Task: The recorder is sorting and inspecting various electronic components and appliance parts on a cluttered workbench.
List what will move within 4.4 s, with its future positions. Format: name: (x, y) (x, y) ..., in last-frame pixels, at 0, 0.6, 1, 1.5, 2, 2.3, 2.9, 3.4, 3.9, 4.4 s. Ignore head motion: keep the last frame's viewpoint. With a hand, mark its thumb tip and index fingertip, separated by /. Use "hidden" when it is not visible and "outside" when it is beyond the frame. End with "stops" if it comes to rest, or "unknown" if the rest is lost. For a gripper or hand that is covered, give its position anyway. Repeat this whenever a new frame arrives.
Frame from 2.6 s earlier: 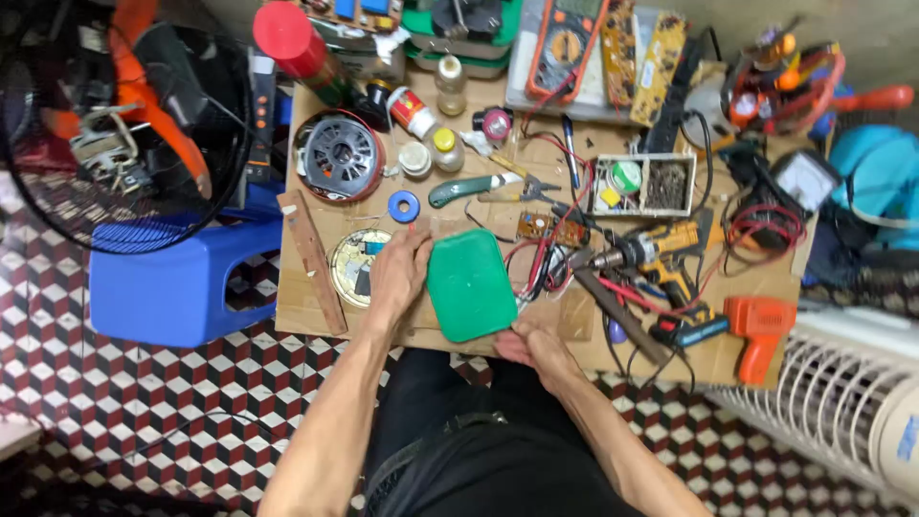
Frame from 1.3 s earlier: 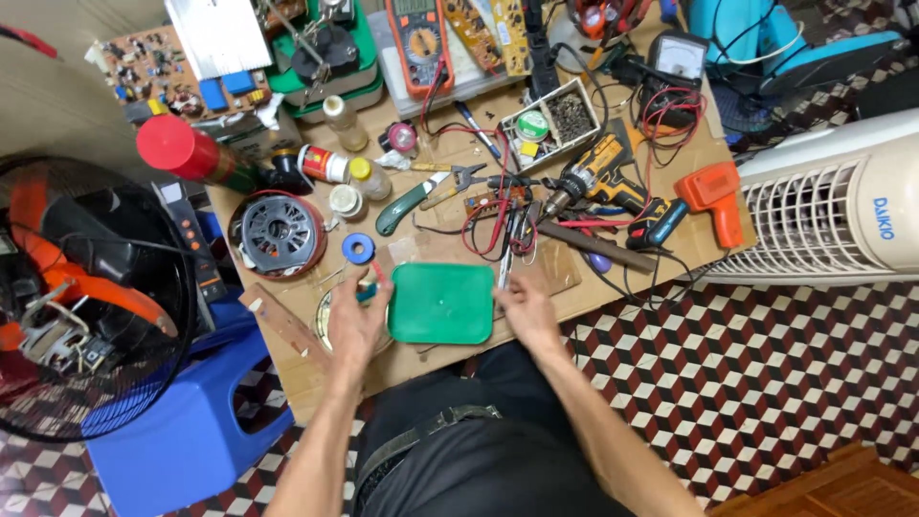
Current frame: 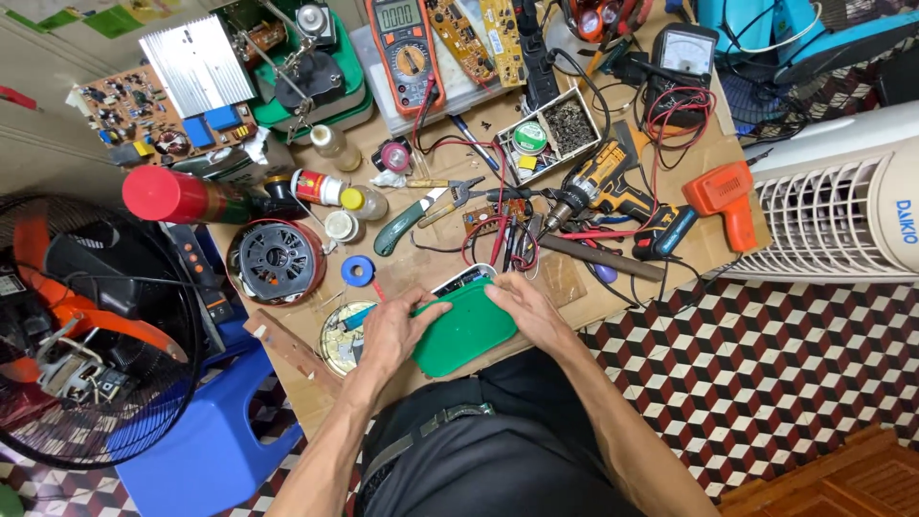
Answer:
green plastic lid: (464, 329) (311, 368) (327, 380) (332, 363) stops
red film capacitor: hidden (446, 352) (446, 352) (446, 352) (446, 352) (447, 351) (446, 351) (448, 344) (450, 337) (458, 338)
left hand: (445, 309)/(429, 304) (272, 376)/(273, 384) (289, 385)/(287, 392) (302, 374)/(292, 361) (371, 391)/(368, 375) (432, 377)/(430, 377) (420, 369)/(414, 364) (407, 363)/(419, 365) (410, 351)/(411, 349) (440, 364)/(449, 344)
right hand: (493, 294)/(489, 285) (525, 319)/(515, 322) (486, 342)/(485, 334) (447, 360)/(437, 351) (449, 356)/(449, 357) (449, 361)/(445, 357) (450, 358)/(444, 354) (436, 362)/(448, 364) (441, 355)/(448, 354) (462, 349)/(450, 358)

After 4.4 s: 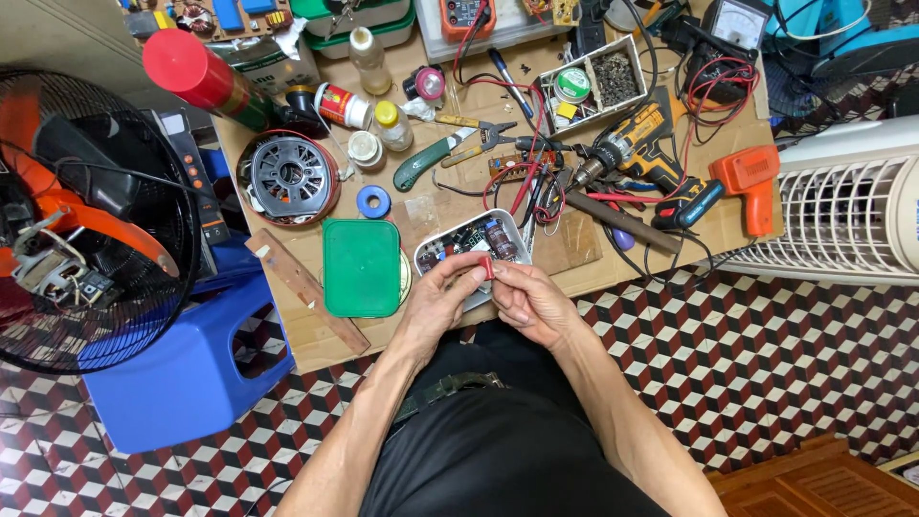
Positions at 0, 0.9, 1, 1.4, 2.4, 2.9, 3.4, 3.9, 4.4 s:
red film capacitor: (487, 267) (486, 257) (485, 257) (486, 255) (512, 269) (510, 275) hidden hidden hidden
left hand: (481, 273)/(489, 258) (479, 271)/(484, 249) (481, 272)/(486, 246) (481, 265)/(491, 243) (410, 257)/(432, 247) (447, 271)/(452, 250) (490, 269)/(498, 267) (416, 293)/(417, 284) (432, 386)/(425, 373)
right hand: (501, 267)/(487, 274) (501, 264)/(497, 261) (501, 264)/(497, 261) (498, 267)/(496, 264) (525, 278)/(522, 279) (522, 283)/(520, 285) (503, 275)/(497, 279) (584, 151)/(577, 147) (564, 124)/(565, 110)

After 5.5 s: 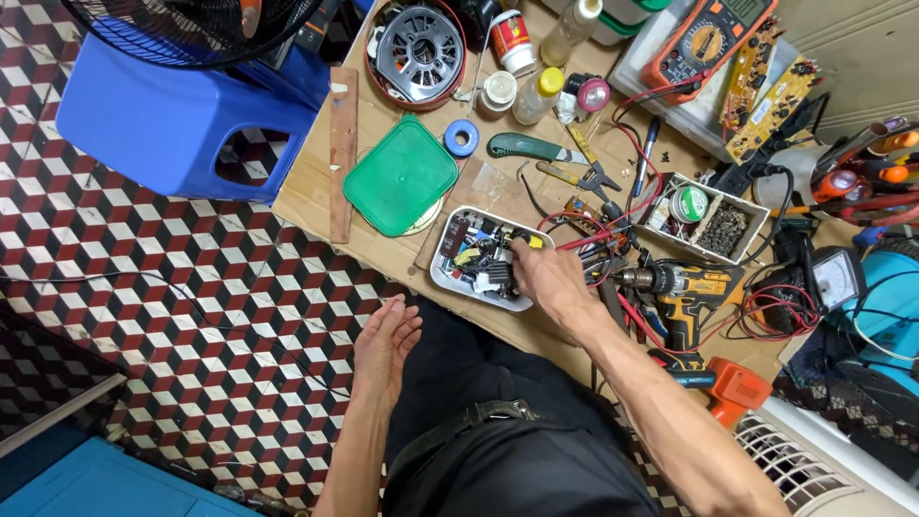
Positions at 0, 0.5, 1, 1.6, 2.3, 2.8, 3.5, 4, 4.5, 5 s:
red film capacitor: hidden hidden hidden hidden hidden hidden (480, 288) (518, 301) (526, 323) (535, 343)
red film capacitor: hidden hidden hidden hidden hidden (468, 266) (507, 277) (540, 287) (552, 306) (556, 329)
left hand: (396, 306)/(402, 298) (397, 300)/(404, 293) (398, 303)/(405, 296) (392, 307)/(399, 299) (396, 320)/(404, 310) (402, 311)/(411, 302) (502, 288)/(508, 270) (542, 309)/(544, 271) (551, 330)/(555, 295) (564, 348)/(570, 314)
right hand: (522, 267)/(520, 253) (503, 256)/(491, 236) (504, 254)/(495, 236) (491, 277)/(467, 250) (463, 273)/(457, 264) (477, 269)/(481, 270) (524, 276)/(513, 275) (558, 300)/(557, 284) (571, 316)/(566, 302) (574, 328)/(547, 324)

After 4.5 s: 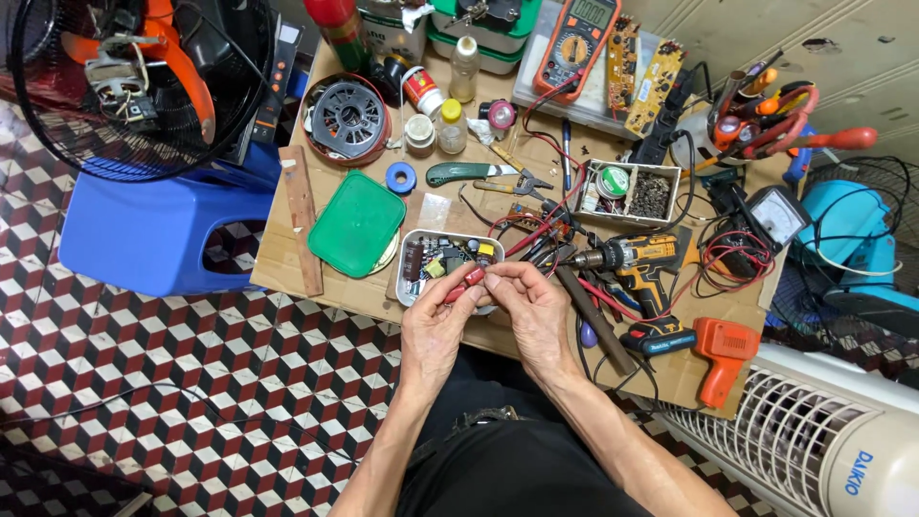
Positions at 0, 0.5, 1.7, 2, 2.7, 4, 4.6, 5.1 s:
red film capacitor: (474, 276) (479, 292) (472, 283) (503, 283) (515, 288) (551, 281) (475, 208) (476, 167)
red multimeter probe: (528, 240) (528, 240) (528, 240) (528, 240) (528, 240) (528, 240) (528, 240) (582, 233)
red test probe of the analog meter: (605, 297) (605, 297) (605, 297) (605, 297) (635, 308) (674, 303) stops
left hand: (474, 294)/(474, 265) (489, 305)/(484, 273) (480, 294)/(475, 259) (509, 294)/(507, 272) (516, 295)/(520, 280) (554, 289)/(554, 286) (470, 211)/(476, 215) (466, 172)/(475, 168)
right hand: (493, 280)/(488, 271) (495, 287)/(475, 292) (511, 314)/(506, 305) (638, 346)/(623, 356) (678, 334)/(666, 319) (626, 238)/(630, 226) (558, 233)/(554, 246) (575, 222)/(582, 245)

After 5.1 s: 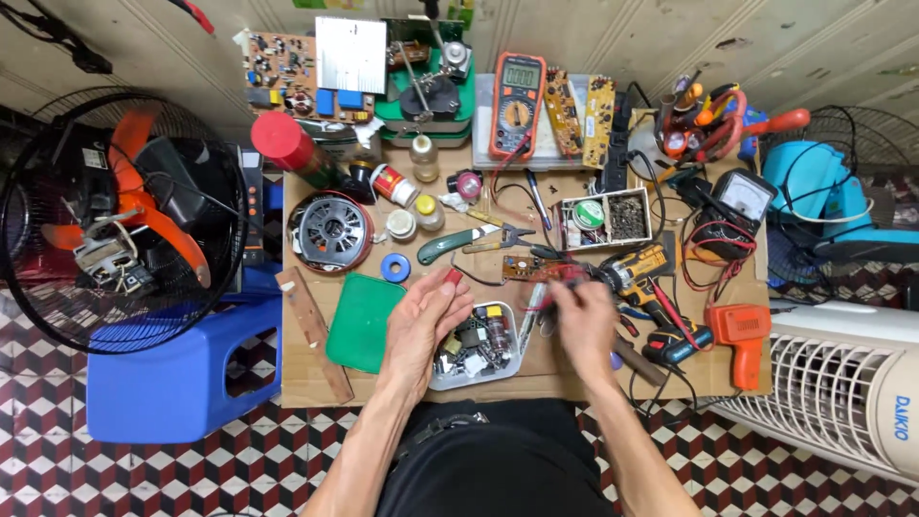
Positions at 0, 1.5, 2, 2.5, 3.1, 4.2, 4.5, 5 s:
red film capacitor: (454, 276) (409, 263) (422, 273) (429, 282) (437, 288) (451, 284) stops
red multimeter probe: (563, 276) (449, 304) (438, 333) (444, 337) stops
black multimeter probe: (560, 286) (448, 333) (477, 337) (462, 331) (469, 333) (476, 334) stops
left hand: (447, 288)/(452, 273) (425, 282)/(421, 260) (436, 291)/(433, 270) (440, 300)/(437, 279) (447, 307)/(444, 286) (460, 301)/(455, 280) stops
right hand: (556, 285)/(569, 302) (434, 338)/(436, 349) (467, 300)/(455, 280) (463, 307)/(451, 291) (469, 308)/(457, 294) (478, 300)/(468, 289) stops

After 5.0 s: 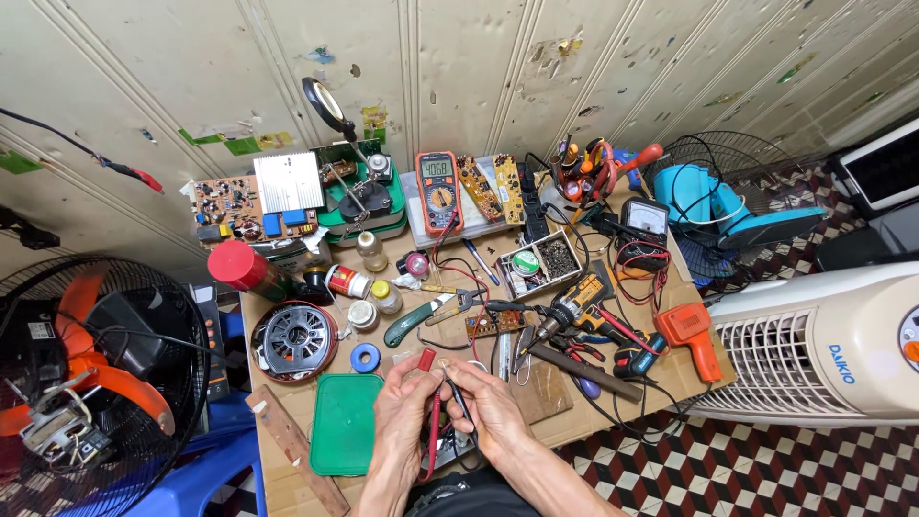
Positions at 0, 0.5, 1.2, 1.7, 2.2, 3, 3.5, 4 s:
red film capacitor: (427, 359) (424, 361) (415, 368) (426, 360) (431, 454) hidden hidden hidden
red multimeter probe: (435, 419) (433, 421) (421, 425) (421, 430) (413, 484) (571, 390) (503, 403) (500, 406)
black multimeter probe: (461, 402) (460, 405) (451, 404) (461, 400) (470, 444) (584, 390) (506, 399) (504, 402)
left hand: (438, 371)/(427, 357) (435, 373)/(425, 359) (426, 382)/(415, 364) (427, 380)/(418, 357) (384, 452)/(383, 439) (471, 429)/(455, 413) (457, 450)/(441, 439) (467, 451)/(450, 438)
right hand: (454, 371)/(445, 366) (453, 372)/(443, 367) (449, 380)/(437, 373) (457, 375)/(446, 368) (460, 430)/(453, 436) (584, 403)/(574, 394) (510, 414)/(500, 402) (502, 419)/(503, 408)

